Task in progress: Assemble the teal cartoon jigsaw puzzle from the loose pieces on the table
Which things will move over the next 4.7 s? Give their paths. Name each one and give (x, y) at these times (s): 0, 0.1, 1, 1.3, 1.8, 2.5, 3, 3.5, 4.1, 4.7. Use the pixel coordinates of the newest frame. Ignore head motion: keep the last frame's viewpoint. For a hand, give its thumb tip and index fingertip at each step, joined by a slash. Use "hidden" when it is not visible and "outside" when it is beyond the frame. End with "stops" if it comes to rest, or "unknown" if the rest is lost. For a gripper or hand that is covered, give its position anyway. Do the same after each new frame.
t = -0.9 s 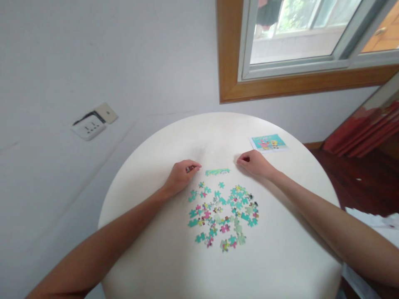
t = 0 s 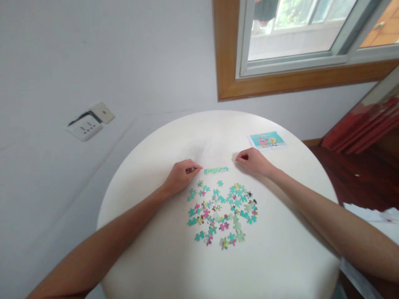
light green edge puzzle piece: (238, 186) (238, 186) (238, 186) (240, 185) (242, 184) (239, 178) (231, 169) stops
left hand: (200, 169)/(202, 170) (200, 169)/(202, 170) (200, 169)/(202, 171) (200, 170)/(202, 171) (200, 170)/(203, 171) (205, 173)/(209, 169) (209, 178)/(215, 171) (209, 178)/(216, 172) (209, 178)/(216, 171) (206, 174)/(212, 167)
right hand: (237, 160)/(238, 165) (237, 160)/(238, 165) (247, 191)/(245, 188) (249, 188)/(247, 189) (247, 184)/(246, 184) (242, 178)/(243, 177) (232, 166)/(231, 169) (232, 166)/(230, 168) (234, 162)/(232, 164) (240, 152)/(239, 155)

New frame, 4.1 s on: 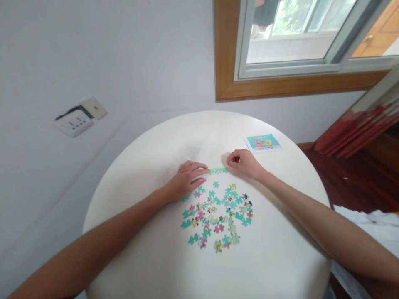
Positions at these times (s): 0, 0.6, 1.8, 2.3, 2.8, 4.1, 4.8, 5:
left hand: (205, 179)/(212, 172) (203, 175)/(208, 168) (197, 170)/(199, 171) (198, 175)/(199, 176) (194, 173)/(195, 174) stops
right hand: (230, 163)/(229, 166) (237, 154)/(236, 157) (234, 158)/(235, 163) (231, 162)/(232, 167) stops

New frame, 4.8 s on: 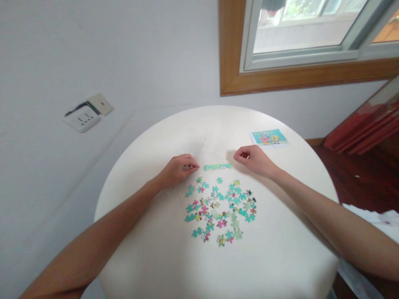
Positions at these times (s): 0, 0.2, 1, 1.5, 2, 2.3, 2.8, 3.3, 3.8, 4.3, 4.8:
teal-green edge puzzle piece: (237, 201) (237, 201) (236, 199) (233, 172) (235, 165) stops
right hand: (236, 157)/(236, 162) (236, 158)/(235, 163) (240, 205)/(240, 204) (236, 176)/(236, 177) (234, 162)/(234, 165) (235, 162)/(234, 165) (235, 162)/(235, 165) (239, 158)/(238, 161) (240, 153)/(240, 156) (239, 158)/(238, 161) (240, 153)/(239, 156)

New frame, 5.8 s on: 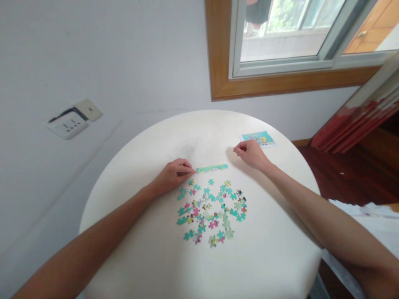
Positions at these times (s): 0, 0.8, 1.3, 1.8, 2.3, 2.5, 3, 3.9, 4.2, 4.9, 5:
teal puzzle piece: (206, 191) (206, 191) (206, 191) (206, 191) (206, 191) (206, 191) (210, 188) (220, 166) (231, 161) (230, 165) (230, 165)
right hand: (235, 149)/(237, 156) (229, 158)/(229, 163) (232, 156)/(231, 160) (233, 156)/(233, 161) (222, 165)/(221, 167) (212, 185)/(206, 188) (211, 190)/(208, 191) (221, 164)/(220, 166) (233, 159)/(232, 162) (232, 163)/(231, 165) (232, 163)/(231, 166)

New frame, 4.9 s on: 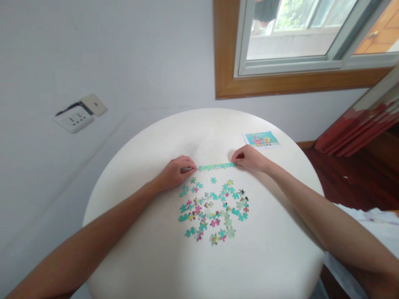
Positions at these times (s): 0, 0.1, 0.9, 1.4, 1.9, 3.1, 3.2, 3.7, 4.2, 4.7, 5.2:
teal puzzle piece: (233, 164) (233, 164) (217, 188) stops
teal puzzle piece: (236, 196) (236, 196) (236, 196) (236, 196) (236, 196) (234, 169) (237, 165) (234, 164) (229, 173) (237, 179) (240, 189)
left hand: (195, 170)/(197, 172) (195, 169)/(197, 172) (195, 170)/(197, 171) (195, 170)/(197, 172) (195, 169)/(197, 171) (195, 170)/(197, 172) (195, 170)/(197, 172) (195, 170)/(197, 172) (195, 170)/(197, 172) (193, 171)/(195, 173) (192, 177)/(195, 178)
right hand: (235, 162)/(234, 165) (235, 163)/(234, 165) (224, 177)/(222, 180) (234, 183)/(232, 188) (237, 186)/(235, 192) (235, 169)/(235, 171) (235, 163)/(235, 165) (233, 162)/(234, 165) (230, 170)/(231, 173) (239, 177)/(238, 180) (243, 181)/(246, 184)

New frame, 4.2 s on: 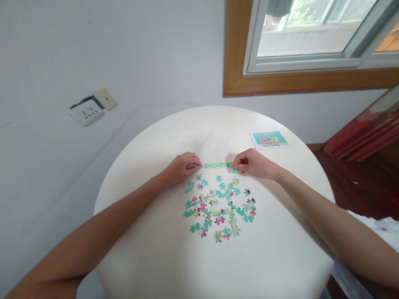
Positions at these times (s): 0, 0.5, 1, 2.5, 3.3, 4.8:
teal puzzle piece: (235, 171) (243, 178) (246, 188) stops
left hand: (201, 167)/(203, 169) (199, 168)/(201, 169) (198, 174)/(200, 175) (198, 198)/(201, 199) (204, 209)/(206, 214) (204, 172)/(202, 174)
right hand: (236, 169)/(236, 171) (245, 176)/(243, 179) (249, 180)/(252, 184) (231, 164)/(233, 173) (236, 157)/(237, 164) (242, 153)/(240, 157)

